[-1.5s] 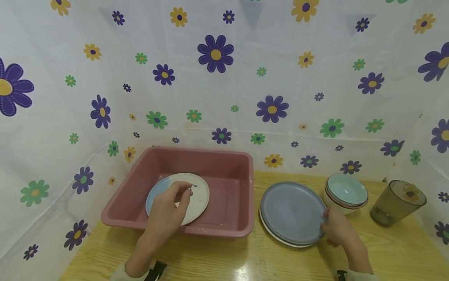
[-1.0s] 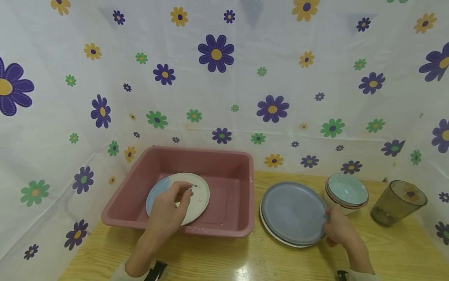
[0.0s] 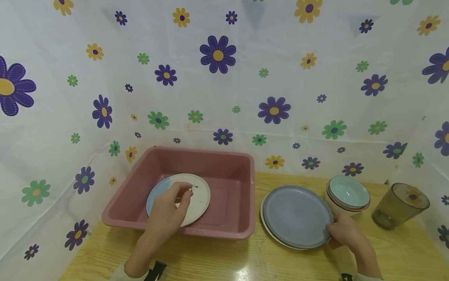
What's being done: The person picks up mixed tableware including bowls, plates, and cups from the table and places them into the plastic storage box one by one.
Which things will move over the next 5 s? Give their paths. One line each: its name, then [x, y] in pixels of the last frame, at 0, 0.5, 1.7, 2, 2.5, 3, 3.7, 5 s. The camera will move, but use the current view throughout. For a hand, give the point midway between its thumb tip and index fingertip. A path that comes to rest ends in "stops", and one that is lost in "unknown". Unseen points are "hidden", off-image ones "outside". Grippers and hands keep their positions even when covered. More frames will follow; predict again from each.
blue-gray plate: [298, 217] [299, 216] [301, 211] [302, 211] [303, 211] [305, 208] [310, 204] [315, 199]
left hand: [187, 186] [187, 184] [187, 185] [186, 184] [187, 185] [186, 184] [187, 182] [195, 178]
right hand: [314, 220] [314, 215] [318, 205] [319, 203] [319, 202] [322, 200] [328, 197] [333, 194]

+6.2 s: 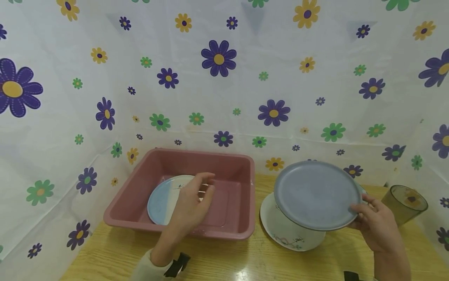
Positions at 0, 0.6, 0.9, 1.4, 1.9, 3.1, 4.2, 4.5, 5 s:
blue-gray plate: [318, 195] [316, 195] [316, 195] [310, 200] [304, 206] [297, 219] [290, 217] [287, 216] [283, 213]
left hand: [209, 179] [224, 181] [233, 183] [241, 187] [243, 188] [246, 195] [240, 192] [238, 191] [234, 189]
right hand: [339, 193] [340, 193] [340, 193] [335, 196] [330, 198] [323, 201] [314, 197] stops

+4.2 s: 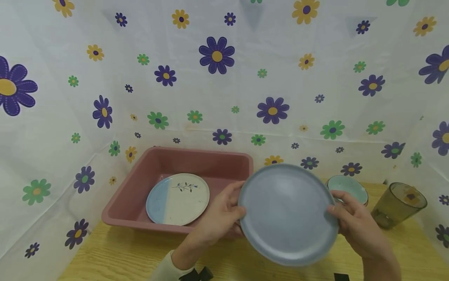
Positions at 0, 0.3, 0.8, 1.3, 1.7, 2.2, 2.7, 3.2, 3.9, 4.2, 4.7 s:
blue-gray plate: [288, 215] [286, 214] [282, 211] [270, 200] [256, 187] [238, 175] [224, 169] [212, 166] [200, 169] [195, 168] [188, 169]
left hand: [239, 191] [237, 189] [233, 187] [223, 181] [211, 173] [196, 167] [187, 163] [177, 162] [167, 164] [162, 164] [157, 165]
right hand: [312, 195] [312, 193] [311, 192] [312, 191] [311, 191] [311, 189] [309, 190] [299, 194] [286, 197] [278, 195] [252, 192]

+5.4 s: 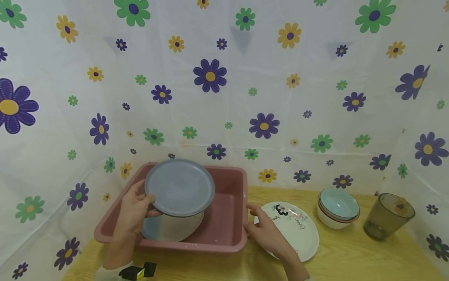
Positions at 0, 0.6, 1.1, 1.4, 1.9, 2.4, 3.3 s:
blue-gray plate: [180, 187] [176, 191] [175, 195] [175, 198] [174, 200] [174, 202] [172, 208]
left hand: [148, 184] [145, 187] [146, 190] [146, 192] [147, 194] [146, 198] [140, 205]

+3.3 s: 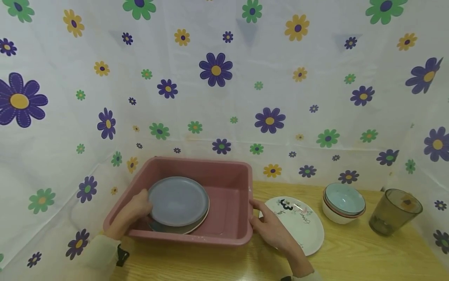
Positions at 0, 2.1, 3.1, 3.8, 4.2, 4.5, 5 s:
right hand: [239, 202] [239, 202] [253, 199] [275, 201] [288, 205] [297, 211] [305, 216]

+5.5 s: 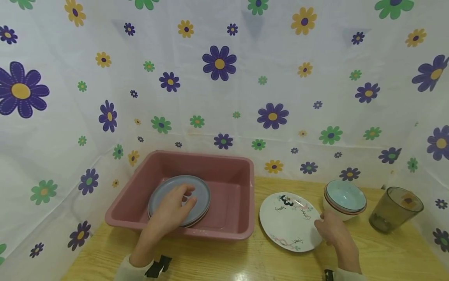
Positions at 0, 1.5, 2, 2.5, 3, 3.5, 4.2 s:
white plate with floral pattern and lettering: [292, 222] [292, 222] [292, 222] [291, 220] [291, 217] [292, 215] [294, 212]
left hand: [191, 189] [206, 198] stops
right hand: [308, 215] [307, 224] [306, 224] [306, 216] [306, 210] [308, 207] [311, 204]

